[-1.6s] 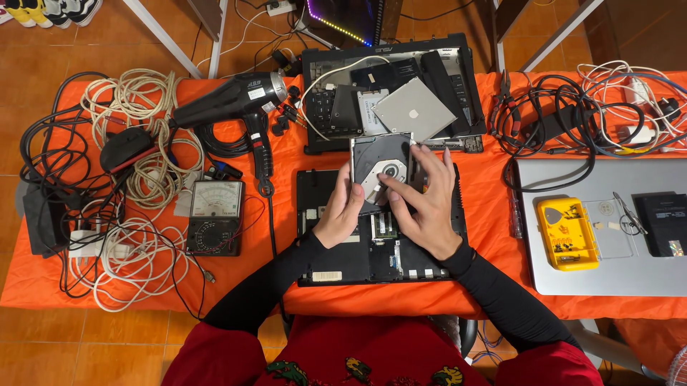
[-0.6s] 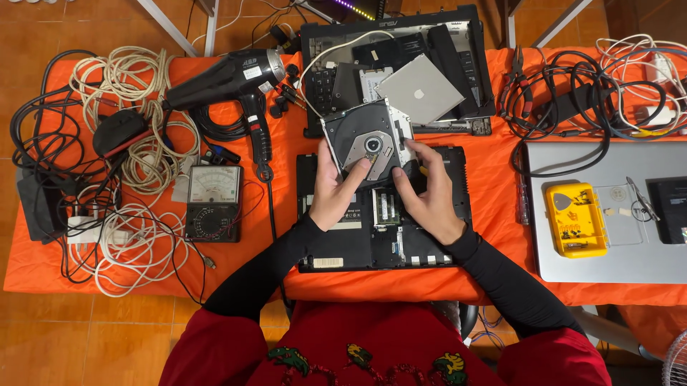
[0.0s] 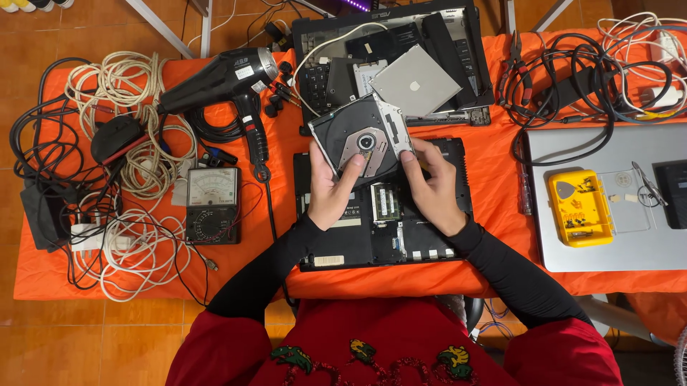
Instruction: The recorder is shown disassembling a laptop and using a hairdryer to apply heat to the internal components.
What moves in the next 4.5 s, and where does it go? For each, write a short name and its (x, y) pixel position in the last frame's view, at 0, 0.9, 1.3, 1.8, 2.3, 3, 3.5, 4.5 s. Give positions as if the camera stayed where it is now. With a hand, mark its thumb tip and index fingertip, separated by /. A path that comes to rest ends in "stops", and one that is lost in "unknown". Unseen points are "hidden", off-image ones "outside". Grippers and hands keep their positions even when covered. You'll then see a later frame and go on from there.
slim laptop optical drive: (360, 139) (367, 152) (371, 158) (368, 150) (374, 153) (376, 143) (367, 144) (366, 145)
left hand: (360, 159)/(342, 132) (332, 164)/(339, 139) (340, 169)/(346, 143) (331, 162)/(340, 141) (338, 158)/(345, 136) (361, 157)/(335, 119) stops

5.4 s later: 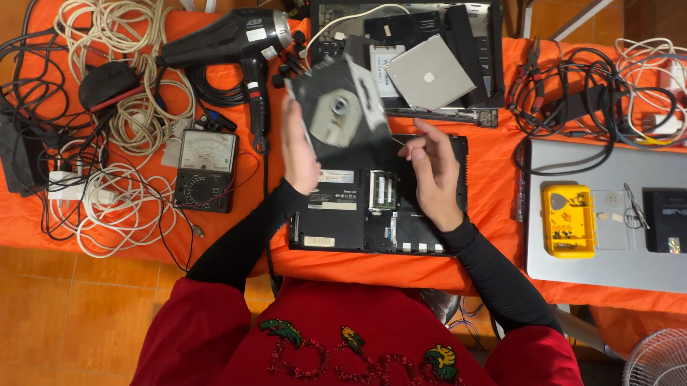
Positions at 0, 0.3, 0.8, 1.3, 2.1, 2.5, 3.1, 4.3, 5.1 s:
slim laptop optical drive: (337, 107) (312, 72) (334, 75) (325, 73) stops
yellow-handled screwdriver: (408, 146) (408, 151) (414, 148) (402, 144) (453, 106) (473, 98) (456, 113) (479, 180) (479, 180)
left hand: (292, 111)/(294, 93) (275, 57)/(265, 36) (310, 51)/(297, 32) (308, 106)/(305, 84) (271, 96)/(289, 96) (315, 104)/(314, 93) (328, 121)/(330, 119) (289, 330)/(289, 323) (289, 211)/(290, 193)
right hand: (414, 149)/(417, 123) (425, 142)/(426, 121) (427, 134)/(426, 120) (414, 157)/(421, 150) (456, 109)/(457, 116) (475, 102)/(472, 112) (464, 105)/(458, 111) (473, 210)/(482, 193) (399, 236)/(414, 200)

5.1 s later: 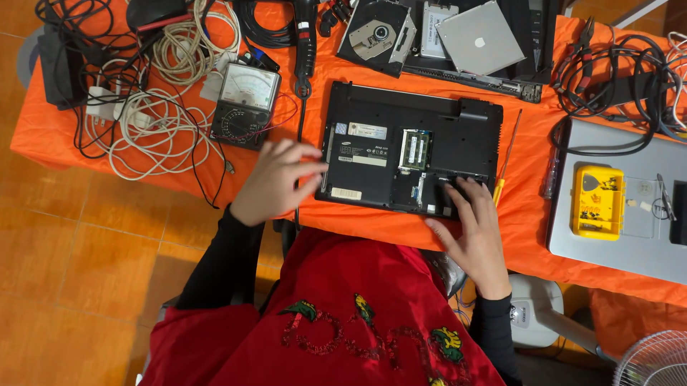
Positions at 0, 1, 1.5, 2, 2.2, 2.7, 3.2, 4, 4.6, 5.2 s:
left hand: (320, 184)/(322, 166) (323, 182)/(334, 132) (335, 177)/(324, 115) (332, 173)/(327, 118) (327, 169)/(321, 113) (327, 167)/(327, 121) (332, 174)/(323, 127) (335, 172)/(321, 125) (325, 166)/(316, 124) (327, 178)/(320, 126)
right hand: (427, 220)/(448, 186) (323, 228)/(321, 207) (329, 226)/(325, 201) (327, 224)/(326, 200) (385, 198)/(398, 178) (481, 197)/(506, 182) (483, 205)/(505, 182) stops

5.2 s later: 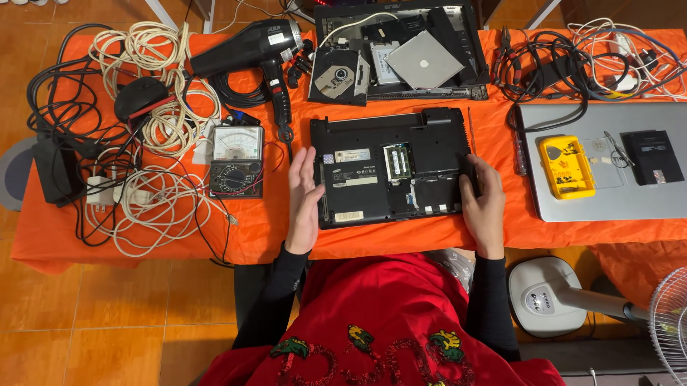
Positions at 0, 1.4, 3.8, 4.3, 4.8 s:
black laptop bottom cover: (392, 166) (392, 166) (389, 135) (384, 138) (387, 144)
left hand: (320, 189)/(303, 149) (342, 185)/(319, 158) (316, 100)/(308, 101) (309, 99)/(304, 101) (318, 98)/(311, 99)
right hand: (464, 177)/(471, 157) (465, 170)/(472, 151) (452, 96)/(453, 95) (452, 89)/(444, 97) (453, 92)/(446, 101)

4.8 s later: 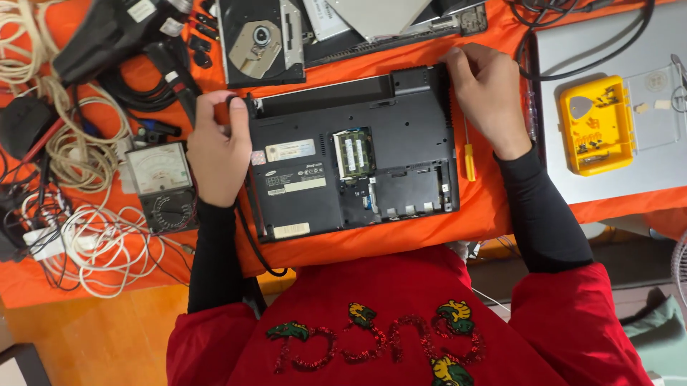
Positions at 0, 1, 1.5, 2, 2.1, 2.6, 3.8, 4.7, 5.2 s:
black laptop bottom cover: (350, 153) (353, 179) (351, 185) (344, 173) (345, 173) (340, 178) (345, 182) (322, 150) (358, 10)
left hand: (238, 103)/(231, 99) (215, 123)/(230, 99) (222, 129)/(235, 106) (224, 123)/(231, 99) (225, 122)/(230, 99) (218, 127)/(222, 104) (232, 126)/(242, 112) (156, 123)/(170, 85) (222, 155)/(210, 93)
right hand: (454, 49)/(445, 59) (462, 72)/(470, 80) (456, 77)/(463, 82) (468, 63)/(454, 79) (472, 62)/(453, 77) (463, 73)/(449, 71) (446, 95)/(436, 81) (431, 111)/(412, 108) (429, 134)/(441, 99)

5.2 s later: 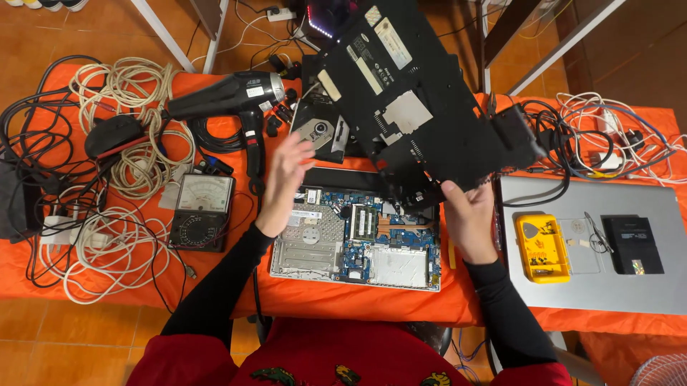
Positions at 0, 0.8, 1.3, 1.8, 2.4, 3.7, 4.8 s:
black laptop bottom cover: (413, 105) (334, 161) (322, 142) (325, 145) (171, 104) (97, 77) (258, 59)
black hairdryer: (233, 95) (233, 95) (233, 95) (233, 95) hidden (381, 39) (464, 113)
left hand: (297, 166)/(294, 133) (298, 194)/(327, 146) (313, 194)/(338, 160) (322, 207)/(334, 159) (208, 140)/(171, 91) (169, 101)/(150, 73) (298, 105)/(297, 76)
right hand: (446, 185)/(453, 166) (398, 224)/(383, 217) (434, 193)/(450, 171) (430, 187)/(420, 179) (392, 158)/(380, 137) (370, 82)/(373, 90) (441, 141)/(433, 154)

